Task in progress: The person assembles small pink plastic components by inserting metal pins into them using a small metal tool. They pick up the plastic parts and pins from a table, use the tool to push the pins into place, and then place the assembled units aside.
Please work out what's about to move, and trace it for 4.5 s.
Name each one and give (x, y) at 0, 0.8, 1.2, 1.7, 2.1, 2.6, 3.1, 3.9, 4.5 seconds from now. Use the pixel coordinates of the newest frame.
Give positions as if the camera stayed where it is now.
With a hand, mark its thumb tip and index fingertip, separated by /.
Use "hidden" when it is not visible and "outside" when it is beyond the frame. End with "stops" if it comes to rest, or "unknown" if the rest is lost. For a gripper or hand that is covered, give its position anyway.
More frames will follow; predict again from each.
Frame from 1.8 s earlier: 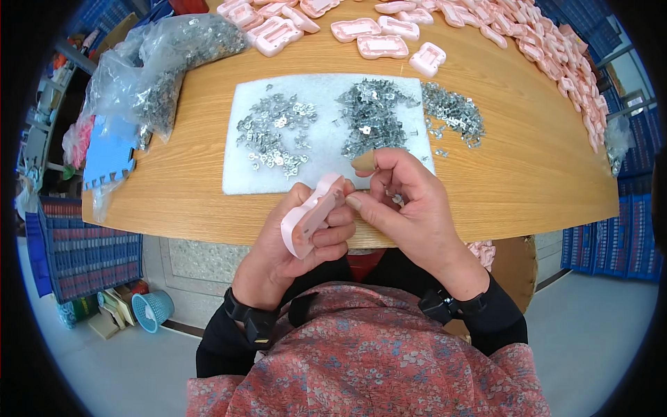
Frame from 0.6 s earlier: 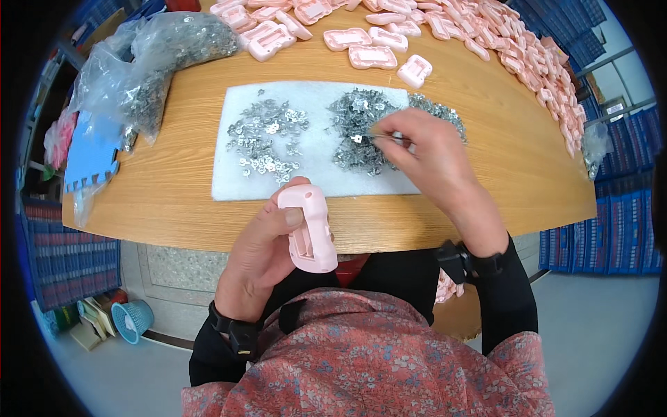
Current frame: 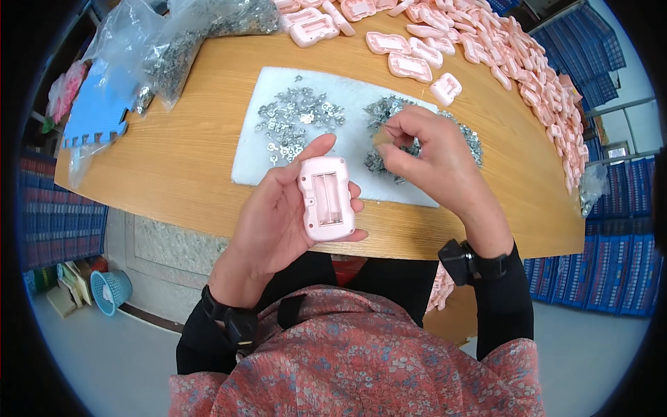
pink plastic shell: (326, 199) (354, 221) (359, 223) (376, 229) (350, 217) (352, 227) (401, 249) hidden hidden
thin metal tool: (399, 162) (368, 184) (413, 186) (425, 187) (431, 198) (425, 201) (469, 230) hidden hidden
left hand: (301, 158)/(333, 140) (350, 178)/(379, 190) (344, 176)/(379, 189) (374, 215)/(385, 193) (354, 194)/(386, 201) (353, 196)/(387, 208) (408, 225)/(436, 242) (411, 65)/(407, 46) (424, 72)/(412, 43)
right hand: (389, 153)/(396, 144) (381, 198)/(388, 185) (390, 193)/(395, 189) (391, 204)/(389, 196) (396, 203)/(390, 184) (390, 214)/(383, 205) (431, 238)/(420, 225) (492, 272)/(490, 268) (508, 262)/(508, 260)

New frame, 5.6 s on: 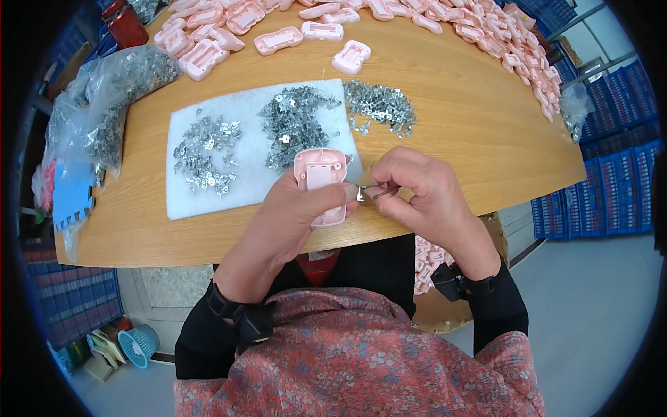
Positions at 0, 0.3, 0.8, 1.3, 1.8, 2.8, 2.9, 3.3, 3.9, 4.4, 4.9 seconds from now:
pink plastic shell: (321, 187) (322, 183) (321, 183) (326, 178) (335, 191) (314, 158) (319, 156) (337, 214) (331, 209) (336, 210) (337, 210)
thin metal tool: (379, 189) (396, 184) (393, 176) (417, 200) (398, 206) (371, 196) (379, 182) (393, 215) (380, 189) (377, 181) (345, 218)
small metal contact pin: (360, 194) (363, 182) (362, 183) (379, 209) (367, 214) (348, 218) (353, 202) (370, 234) (350, 194) (347, 189) (342, 190)
left hand: (351, 187)/(343, 167) (354, 181)/(345, 162) (349, 178)/(346, 158) (306, 146)/(346, 148) (319, 158)/(353, 164) (303, 139)/(310, 105) (307, 142)/(312, 110) (335, 169)/(356, 173) (318, 179)/(347, 176) stops
right hand: (376, 192)/(377, 182) (375, 193)/(378, 186) (365, 191)/(363, 190) (377, 217)/(375, 210) (368, 219)/(364, 213) (347, 220)/(342, 215) (351, 208)/(348, 202) (375, 236)/(377, 231) (361, 201)/(365, 189) (360, 198)/(366, 189) (359, 221)/(353, 202)

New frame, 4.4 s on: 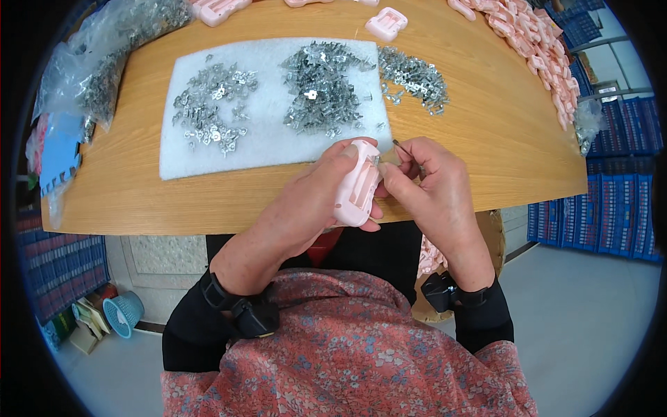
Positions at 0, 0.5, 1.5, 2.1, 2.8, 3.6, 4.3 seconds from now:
pink plastic shell: (357, 183) (357, 184) (359, 185) (359, 185) (357, 186) (378, 208) (331, 189)
thin metal tool: (409, 156) (370, 193) (400, 162) (388, 163) (413, 169) (403, 196) (391, 226)
left hand: (350, 148)/(372, 149) (348, 148)/(373, 148) (358, 154)/(374, 150) (361, 159)/(375, 150) (351, 148)/(371, 152) (369, 186)/(386, 158) (337, 148)/(364, 150)
right hand: (388, 173)/(394, 164) (385, 199)/(382, 176) (384, 168)/(390, 164) (384, 166)/(394, 164) (385, 165)/(383, 155) (402, 180)/(400, 154) (374, 208)/(378, 180)

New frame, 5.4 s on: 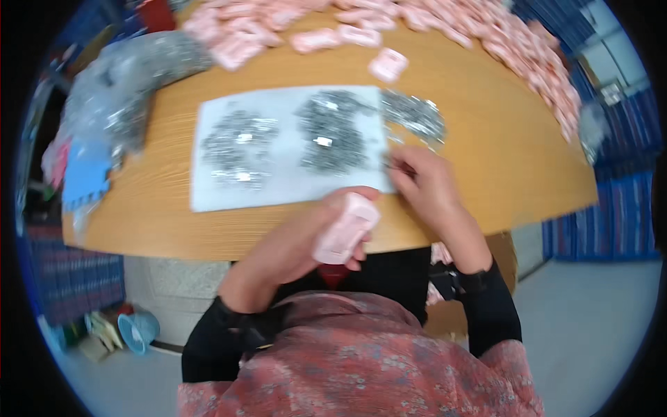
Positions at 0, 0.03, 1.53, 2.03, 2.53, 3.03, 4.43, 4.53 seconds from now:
pink plastic shell: (346, 229) (342, 229) (366, 189) (367, 204) (359, 226) (334, 206) (360, 229) (360, 228)
small metal contact pin: hidden hidden (387, 199) (388, 207) (387, 215) hidden (366, 207) (367, 207)
left hand: (348, 203)/(374, 200) (345, 204)/(371, 197) (372, 205)/(375, 165) (372, 224)/(375, 182) (368, 239)/(366, 204) (334, 183)/(349, 167) (347, 181)/(383, 195) (349, 181)/(382, 196)
right hand: (398, 171)/(399, 162) (396, 169)/(395, 161) (390, 201)/(398, 198) (392, 209)/(399, 208) (388, 219)/(396, 217) (402, 203)/(402, 194) (379, 212)/(383, 206) (379, 214)/(382, 204)

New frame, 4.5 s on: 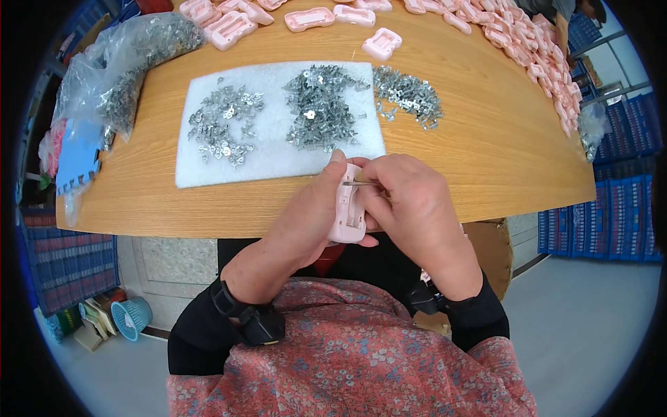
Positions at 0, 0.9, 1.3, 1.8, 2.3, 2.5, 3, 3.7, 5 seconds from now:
pink plastic shell: (349, 204) (352, 207) (361, 213) (325, 200) (319, 203) (324, 208) (310, 217) (216, 217) (270, 192)
thin metal tool: (362, 183) (391, 184) (404, 184) (399, 181) (394, 185) (396, 175) (425, 167) (258, 141) (324, 157)
small metal contact pin: hidden hidden hidden hidden hidden hidden hidden (245, 147) (285, 168)
left hand: (338, 153)/(374, 171) (339, 174)/(355, 157) (350, 191)/(364, 167) (333, 167)/(364, 170) (324, 169)/(362, 176) (331, 177)/(364, 184) (305, 189)/(329, 167) (212, 202)/(227, 171) (245, 151)/(289, 150)
right hand: (369, 188)/(373, 178) (370, 181)/(368, 168) (376, 186)/(380, 185) (368, 182)/(367, 167) (358, 191)/(353, 166) (358, 193)/(358, 179) (390, 173)/(388, 163) (266, 146)/(272, 140) (291, 172)/(299, 166)

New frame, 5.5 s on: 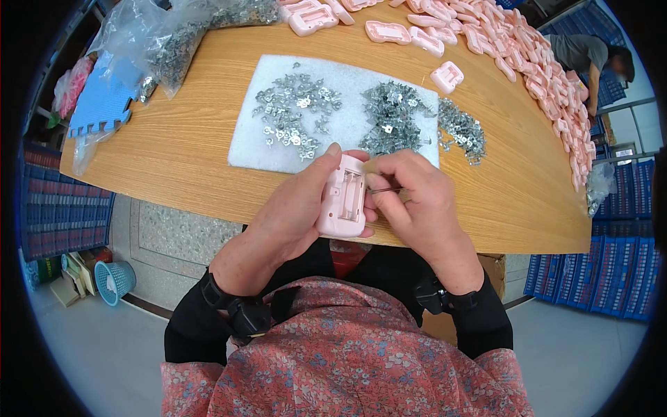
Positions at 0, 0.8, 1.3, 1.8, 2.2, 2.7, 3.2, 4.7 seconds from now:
pink plastic shell: (343, 196) (362, 211) (335, 203) (340, 211) (379, 233) (427, 239) (467, 265) hidden
pink plastic shell: (447, 76) (447, 76) (447, 76) (447, 76) (447, 76) (447, 76) (447, 76) (448, 112)
thin metal tool: (386, 190) (415, 180) (407, 189) (411, 183) (444, 219) (477, 224) hidden (521, 223)
left hand: (331, 147)/(369, 159) (366, 195)/(367, 176) (347, 177)/(366, 185) (347, 184)/(377, 189) (389, 210)/(411, 222) (413, 204)/(432, 222) (469, 228)/(461, 232) (465, 130)/(455, 100)
right hand: (376, 184)/(377, 170) (386, 183)/(381, 173) (374, 193)/(373, 173) (381, 194)/(379, 180) (417, 226)/(405, 206) (456, 229)/(443, 219) (491, 267)/(481, 257) (512, 219)/(513, 214)

